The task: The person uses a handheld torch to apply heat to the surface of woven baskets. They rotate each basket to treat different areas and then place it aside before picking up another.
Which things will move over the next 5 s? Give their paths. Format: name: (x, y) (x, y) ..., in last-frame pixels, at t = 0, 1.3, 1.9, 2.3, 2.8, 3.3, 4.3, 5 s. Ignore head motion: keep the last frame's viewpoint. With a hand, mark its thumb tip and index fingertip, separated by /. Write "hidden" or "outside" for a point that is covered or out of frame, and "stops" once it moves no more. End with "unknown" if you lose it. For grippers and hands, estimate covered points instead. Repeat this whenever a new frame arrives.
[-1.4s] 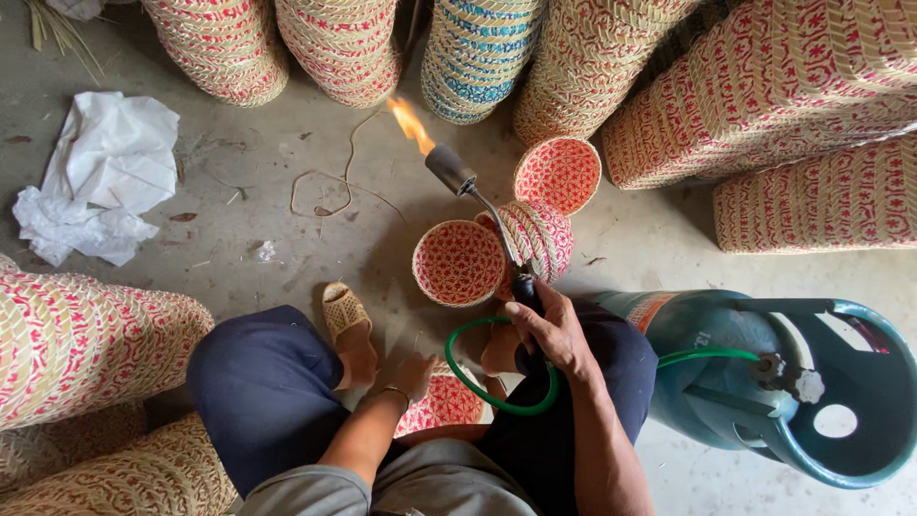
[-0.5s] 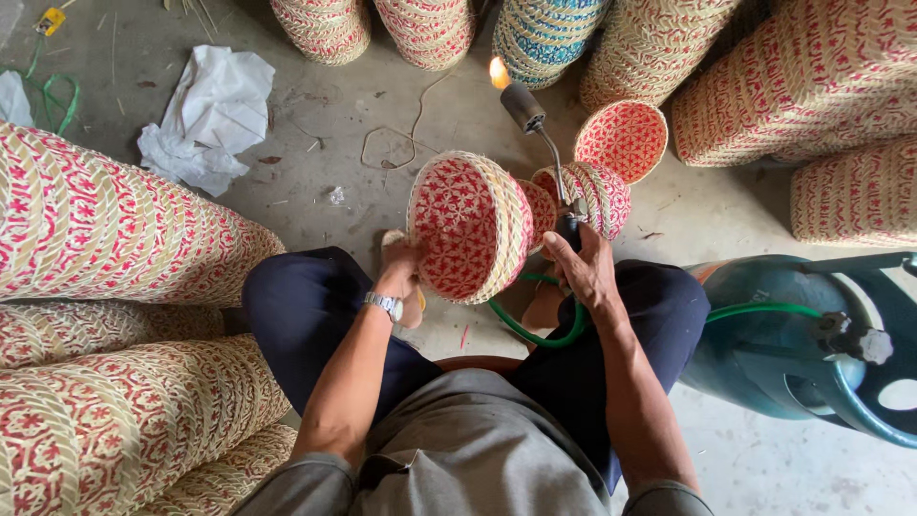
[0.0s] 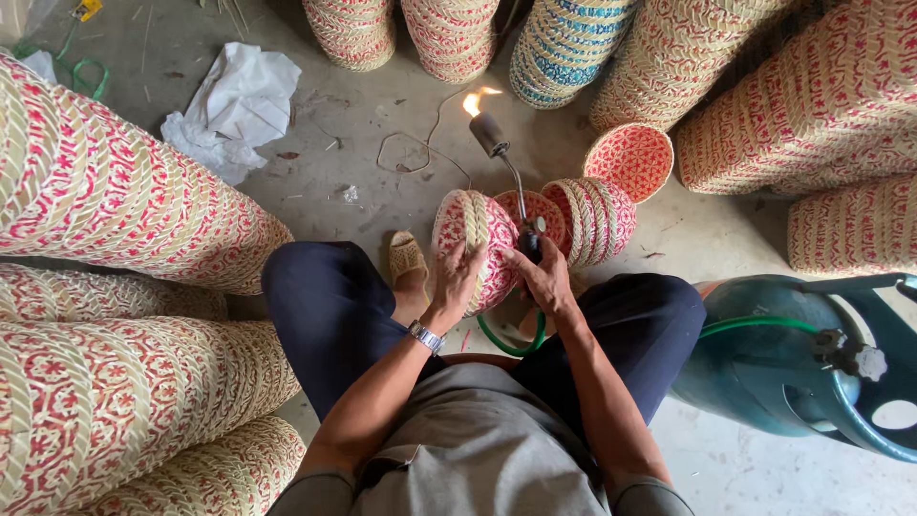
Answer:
handheld gas torch: (516, 182) (572, 184) (514, 178) (496, 194) (511, 188) (514, 185) (507, 194) (523, 172)
red patterned woven basket with loop: (458, 249) (468, 231) (347, 155) (334, 171) (326, 160) (320, 180) (333, 136) (339, 119)
red patterned woven basket with loop: (496, 252) (514, 274) (508, 245) stops
left hand: (467, 254)/(469, 239) (442, 239)/(440, 233) (250, 127)/(257, 173) (272, 120)/(267, 160) (211, 122)/(227, 159) (232, 119)/(224, 157) (242, 144)/(272, 119) (267, 160)/(293, 129)
right hand: (509, 251)/(523, 252) (554, 243)/(573, 249) (555, 256)/(564, 270) (551, 261)/(565, 266) (561, 257)/(570, 259) (569, 252)/(582, 250) (565, 263)/(570, 272) (561, 254)/(567, 255)

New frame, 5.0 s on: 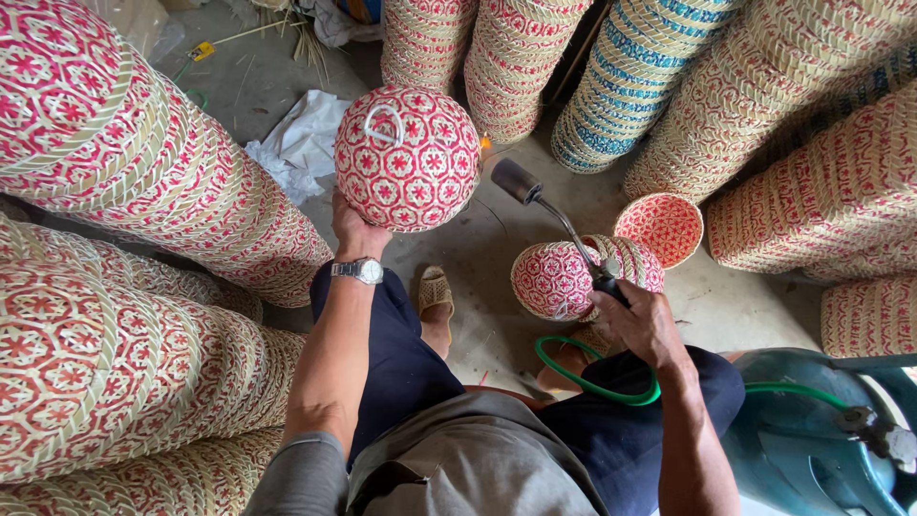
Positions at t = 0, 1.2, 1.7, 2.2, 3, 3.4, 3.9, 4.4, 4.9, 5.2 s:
handheld gas torch: (566, 225) (565, 217) (534, 232) (526, 254) (584, 198) (567, 208) (577, 183) (589, 170) (606, 181) (572, 193)
red patterned woven basket with loop: (407, 158) (424, 171) (435, 172) (420, 161) (432, 167) (398, 138) (434, 164) (470, 191) (525, 260) (515, 291)
left hand: (339, 184)/(366, 160) (367, 172)/(374, 193) (404, 186)/(415, 194) (371, 177)/(384, 164) (386, 177)/(396, 171) (424, 206)/(425, 202) (433, 244)/(441, 236) (481, 275)/(485, 259) (483, 250)/(461, 209) (469, 245)/(460, 222)
right hand: (594, 304)/(599, 307) (596, 286)/(605, 290) (572, 292)/(583, 287) (571, 315)/(579, 307) (617, 270)/(625, 283) (604, 273)/(612, 258) (603, 249)/(609, 245) (564, 241)/(579, 256) (582, 256)/(597, 262) (575, 268)/(593, 267)

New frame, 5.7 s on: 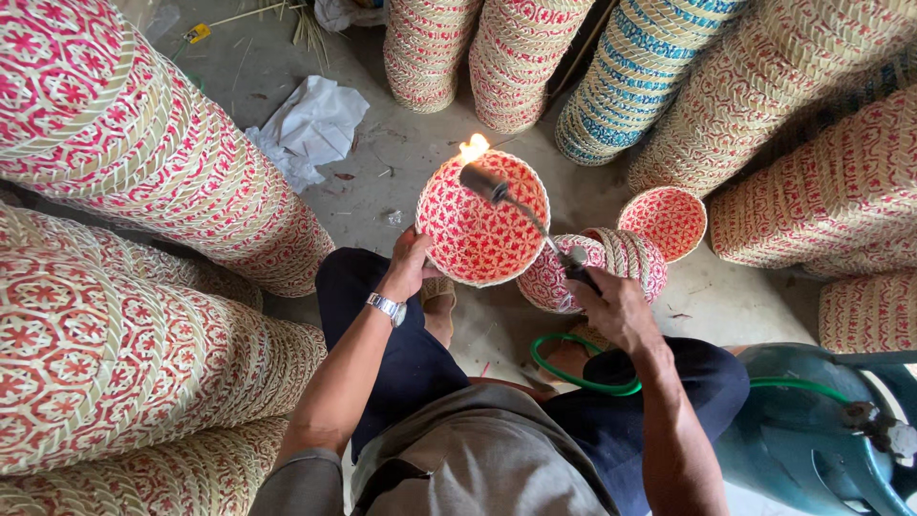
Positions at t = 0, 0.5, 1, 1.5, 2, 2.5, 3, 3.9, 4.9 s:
handheld gas torch: (536, 224) (510, 237) (519, 237) (535, 251) (549, 238) (560, 216) (544, 245) (595, 235) (601, 213)
red patterned woven basket with loop: (483, 218) (473, 180) (450, 164) (435, 166) (425, 167) (451, 195) (469, 191) (450, 197) (477, 194)
left hand: (430, 235)/(437, 224) (430, 225)/(427, 204) (421, 221)/(401, 194) (418, 224)/(400, 202) (416, 229)/(398, 206) (418, 238)/(412, 216) (431, 227)/(427, 212) (392, 170)/(395, 164) (426, 219)/(403, 195)
right hand: (575, 284)/(582, 284) (537, 288)/(548, 280) (547, 293)/(559, 285) (564, 306)/(578, 305) (571, 302)/(584, 299) (580, 275)/(594, 275) (566, 292)/(584, 297) (624, 296)/(627, 323) (615, 290)/(617, 312)

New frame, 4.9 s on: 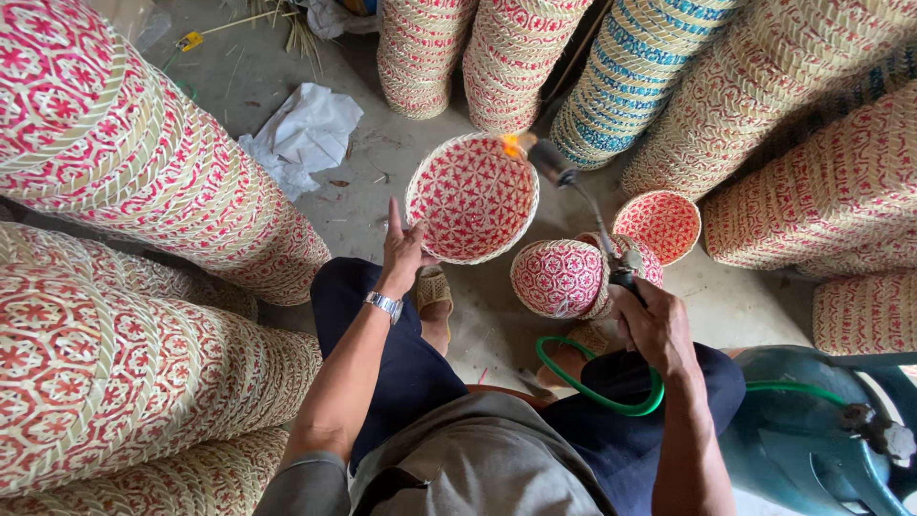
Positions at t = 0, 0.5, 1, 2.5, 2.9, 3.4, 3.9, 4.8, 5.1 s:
handheld gas torch: (595, 215) (625, 231) (650, 254) (634, 220) (627, 216) (632, 219) (607, 227) (566, 223) (554, 240)
red patterned woven basket with loop: (471, 198) (475, 234) (453, 218) (405, 226) stops
red patterned woven basket with loop: (556, 278) (556, 278) (556, 278) (572, 250) (581, 265) (541, 241) (488, 171) (426, 150) (423, 141)
left hand: (422, 224)/(398, 201) (451, 260)/(450, 251) (436, 210)/(435, 219) (551, 284)/(547, 247) (552, 289)/(544, 257) (499, 262)/(506, 247) (417, 153)/(404, 188) (343, 158)/(370, 139) (351, 161)/(380, 139)
right hand: (611, 291)/(613, 312) (633, 298)/(628, 320) (639, 307)/(636, 321) (629, 287)/(627, 297) (624, 288)/(623, 295) (630, 287)/(629, 296) (635, 293)/(633, 315) (607, 293)/(614, 318) (595, 300)/(603, 323)

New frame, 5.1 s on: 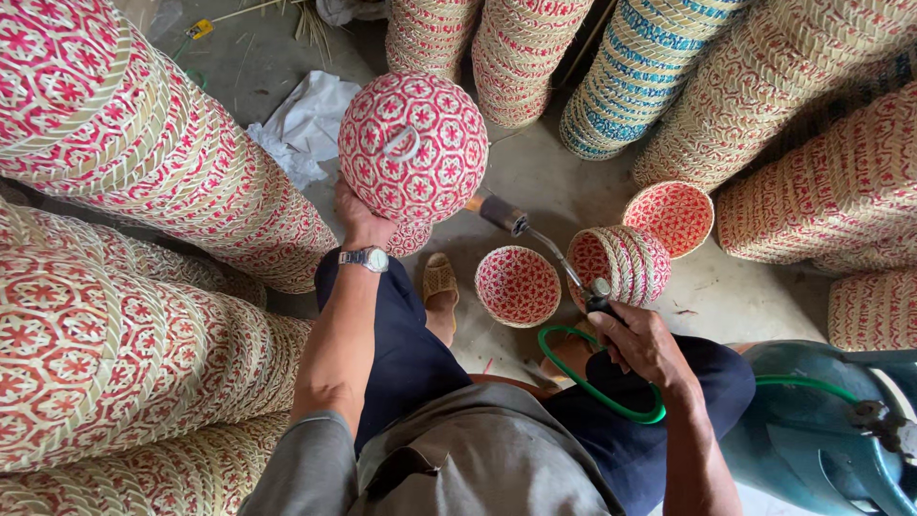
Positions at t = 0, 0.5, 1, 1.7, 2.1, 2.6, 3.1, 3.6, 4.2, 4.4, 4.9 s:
handheld gas torch: (555, 251) (578, 234) (560, 218) (566, 221) (551, 211) (532, 222) (531, 245) (555, 207) (583, 208) (560, 236) (607, 202)
red patterned woven basket with loop: (413, 148) (424, 165) (437, 184) (439, 179) (448, 176) (421, 168) (408, 157) (420, 166) (423, 153) (415, 139) (443, 163)
left hand: (343, 164)/(373, 141) (336, 144)/(364, 146) (391, 148)/(383, 185) (390, 171)/(396, 192) (431, 191)/(440, 205) (392, 175)/(398, 166) (363, 178)/(377, 170) (364, 179)/(379, 167) (348, 156)/(361, 150) (341, 159)/(360, 144) (374, 159)/(384, 153)
right hand: (596, 317)/(605, 340) (621, 300)/(624, 325) (614, 282)/(623, 304) (613, 282)/(615, 297) (586, 272)/(589, 268) (576, 289)/(582, 283) (577, 292)/(582, 287) (593, 275)/(597, 277) (623, 274)/(629, 295) (608, 298)/(618, 321) (646, 260)/(647, 284)

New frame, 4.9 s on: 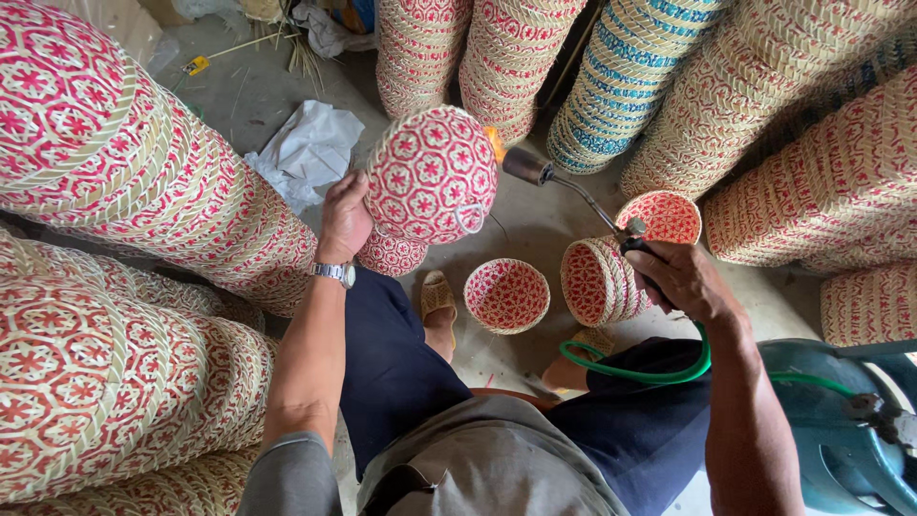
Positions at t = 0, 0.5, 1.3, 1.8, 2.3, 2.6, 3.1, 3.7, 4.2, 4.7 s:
handheld gas torch: (590, 202) (547, 238) (560, 202) (572, 193) (534, 159) (574, 165) (570, 181) (522, 240) (510, 240) (475, 238)
red patterned woven basket with loop: (431, 175) (427, 161) (445, 175) (414, 150) (461, 176) (484, 208) (522, 287) (490, 204) (444, 171) (433, 168)
left hand: (364, 174)/(374, 168) (378, 164)/(391, 153) (417, 189)/(423, 198) (434, 226)/(437, 214) (473, 257)/(477, 247) (514, 285)/(514, 272) (483, 236)/(472, 206) (446, 247)/(447, 230) (423, 235)/(411, 212) (426, 235)/(402, 213)
right hand: (631, 256)/(635, 279) (597, 281)/(610, 298) (612, 260)/(617, 279) (610, 251)/(612, 254) (556, 228)/(569, 228) (543, 236)/(566, 244) (580, 259)/(586, 240) (557, 285)/(566, 273) (541, 291)/(554, 282) (512, 284)/(518, 272)

